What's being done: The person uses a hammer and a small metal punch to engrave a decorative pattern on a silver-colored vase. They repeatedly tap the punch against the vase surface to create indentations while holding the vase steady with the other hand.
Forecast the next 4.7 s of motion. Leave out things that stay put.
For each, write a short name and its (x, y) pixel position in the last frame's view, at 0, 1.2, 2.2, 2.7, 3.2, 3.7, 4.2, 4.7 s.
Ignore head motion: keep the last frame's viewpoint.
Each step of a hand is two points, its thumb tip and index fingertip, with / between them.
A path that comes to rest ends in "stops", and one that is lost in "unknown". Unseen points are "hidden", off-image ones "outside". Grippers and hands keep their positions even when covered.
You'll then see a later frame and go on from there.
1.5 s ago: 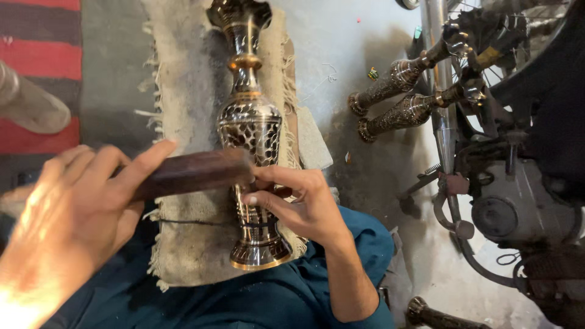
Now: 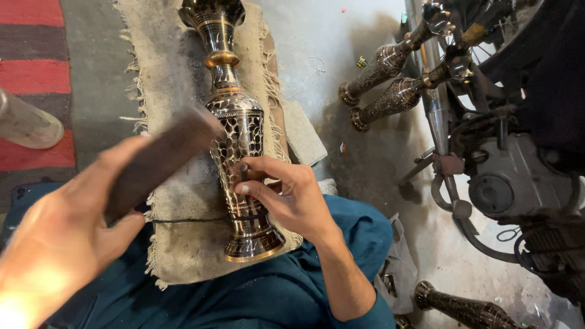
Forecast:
dark wooden mallet stick: (146, 175) (101, 211) (120, 209) (97, 215) (146, 184) (120, 186) (82, 238) (162, 238)
small metal punch: (242, 174) (283, 190) (316, 200) (261, 189) (246, 187) (295, 166) (249, 201) (250, 200)
black cord: (212, 219) (214, 216) (212, 172) stops
left hand: (143, 216)/(138, 131) (189, 224)/(189, 200) (127, 232)/(105, 197) (126, 248)/(92, 226) (128, 234)/(124, 158) (119, 220)/(110, 151) (153, 260)/(118, 218) (173, 272)/(140, 225)
right hand: (240, 188)/(237, 166) (274, 193)/(274, 183) (318, 202)/(313, 190) (257, 202)/(253, 184) (249, 200)/(244, 184) (288, 171)/(287, 155) (251, 214)/(244, 195) (255, 210)/(248, 192)

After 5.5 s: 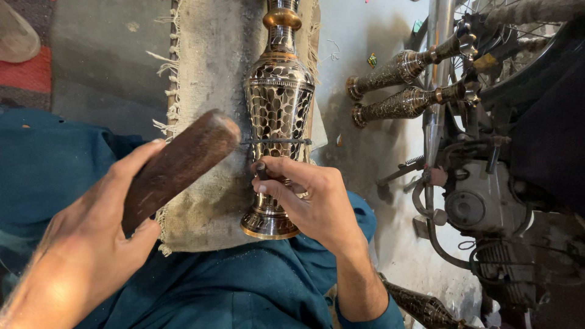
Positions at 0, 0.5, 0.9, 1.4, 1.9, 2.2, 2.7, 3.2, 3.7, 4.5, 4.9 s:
dark wooden mallet stick: (165, 181) (160, 187) (170, 170) (169, 180) (170, 176) (174, 176) (170, 174) (164, 158) (158, 171) (136, 169) (122, 165)
small metal punch: (261, 174) (265, 175) (265, 175) (270, 176) (277, 170) (277, 169) (271, 170) (263, 170) (258, 173) (247, 174) (245, 176)
left hand: (150, 224)/(152, 143) (144, 223)/(162, 139) (155, 213)/(160, 134) (154, 214)/(174, 135) (162, 208)/(178, 130) (165, 203)/(177, 123) (142, 201)/(171, 125) (131, 209)/(155, 126) (128, 209)/(148, 114) (94, 205)/(144, 116) (80, 203)/(128, 112)
right hand: (263, 184)/(262, 161) (266, 186)/(265, 163) (267, 187)/(265, 163) (269, 185)/(265, 163) (275, 182)/(270, 160) (276, 183)/(272, 161) (268, 182)/(266, 161) (263, 183)/(257, 164) (260, 186)/(253, 164) (249, 188)/(242, 167) (248, 190)/(244, 164)

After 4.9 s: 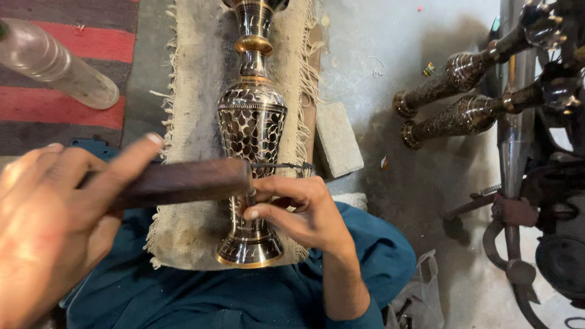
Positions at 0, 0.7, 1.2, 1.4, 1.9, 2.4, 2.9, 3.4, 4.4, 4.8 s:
dark wooden mallet stick: (137, 186) (137, 183) (138, 161) (130, 174) (136, 157) (121, 165) (121, 165) (165, 187) (194, 201) (193, 191)
small metal punch: (250, 199) (253, 201) (255, 203) (276, 188) (289, 192) (303, 196) (316, 200) (270, 201) (281, 195) (279, 195)
engraved silver vase: (251, 130) (251, 130) (251, 130) (251, 130) (251, 130) (261, 133) (263, 137) (258, 129) stops
left hand: (113, 215)/(146, 142) (124, 211)/(156, 134) (120, 197)/(154, 129) (107, 191)/(144, 137) (148, 171)/(150, 117) (306, 262)/(311, 236) (279, 266)/(283, 259) (173, 215)/(164, 170) (198, 237)/(201, 172) (195, 232)/(196, 166)
right hand: (251, 214)/(250, 188) (253, 216)/(248, 193) (254, 217)/(250, 197) (272, 196)/(271, 184) outside/(334, 299) outside (318, 206)/(320, 180) (271, 211)/(268, 188) (280, 206)/(278, 184) (278, 206)/(279, 184)

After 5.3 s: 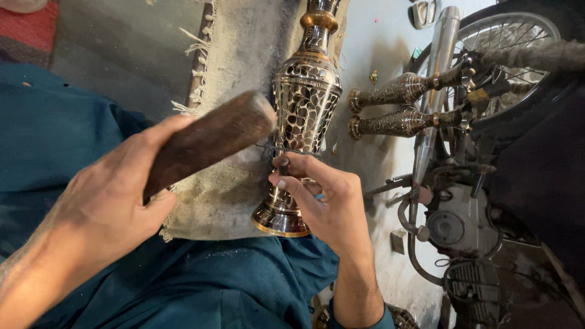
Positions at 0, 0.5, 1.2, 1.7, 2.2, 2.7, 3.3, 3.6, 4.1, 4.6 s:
dark wooden mallet stick: (192, 151) (184, 165) (181, 162) (177, 161) (183, 146) (178, 160) (195, 139) (184, 157) (186, 148) (197, 136)
left hand: (169, 193)/(180, 115) (171, 192)/(198, 124) (158, 179)/(196, 120) (151, 187)/(186, 119) (151, 188)/(169, 102) (140, 177)/(193, 118) (165, 181)/(189, 88) (136, 166)/(200, 113) (138, 168)/(200, 102) (147, 169)/(207, 90)
right hand: (282, 176)/(281, 156) (283, 179)/(280, 164) (278, 183)/(276, 162) (279, 182)/(276, 159) (277, 181)/(274, 165) (276, 185)/(273, 165) (277, 186)/(278, 163) (271, 187)/(272, 174) (276, 190)/(274, 178) (278, 191)/(278, 170)

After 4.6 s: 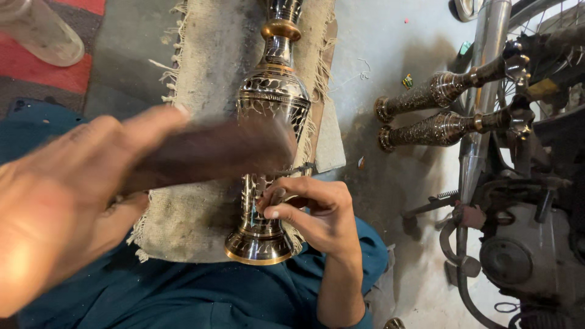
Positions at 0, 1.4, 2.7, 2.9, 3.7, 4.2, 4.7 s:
dark wooden mallet stick: (174, 158) (165, 155) (112, 134) (126, 136) (126, 136) (138, 146) (176, 194)
small metal punch: (275, 199) (272, 198) (331, 184) (329, 195) (305, 197) (250, 187) (263, 188)
left hand: (139, 190)/(183, 114) (126, 167)/(194, 106) (113, 167)/(122, 112) (149, 165)/(146, 121) (267, 261)/(268, 261) (136, 174)/(134, 132) (167, 226)/(162, 170)
right hand: (273, 211)/(272, 189) (265, 211)/(266, 196) (334, 186)/(332, 175) (331, 196)/(332, 181) (304, 197)/(313, 177) (250, 203)/(247, 180) (263, 200)/(263, 177)

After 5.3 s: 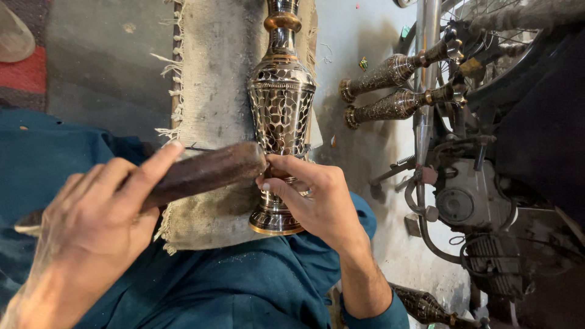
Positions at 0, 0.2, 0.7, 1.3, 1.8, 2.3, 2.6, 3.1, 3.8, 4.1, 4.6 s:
dark wooden mallet stick: (165, 186) (171, 181) (175, 171) (178, 180) (174, 178) (179, 167) (177, 181) (163, 179) (179, 163) (178, 161) (173, 174)
left hand: (158, 210)/(171, 140) (163, 209)/(165, 132) (170, 212)/(165, 135) (167, 204)/(178, 134) (159, 201)/(179, 133) (165, 204)/(176, 129) (156, 200)/(185, 137) (153, 202)/(177, 131) (151, 196)/(170, 118) (150, 197)/(170, 119) (145, 200)/(169, 118)

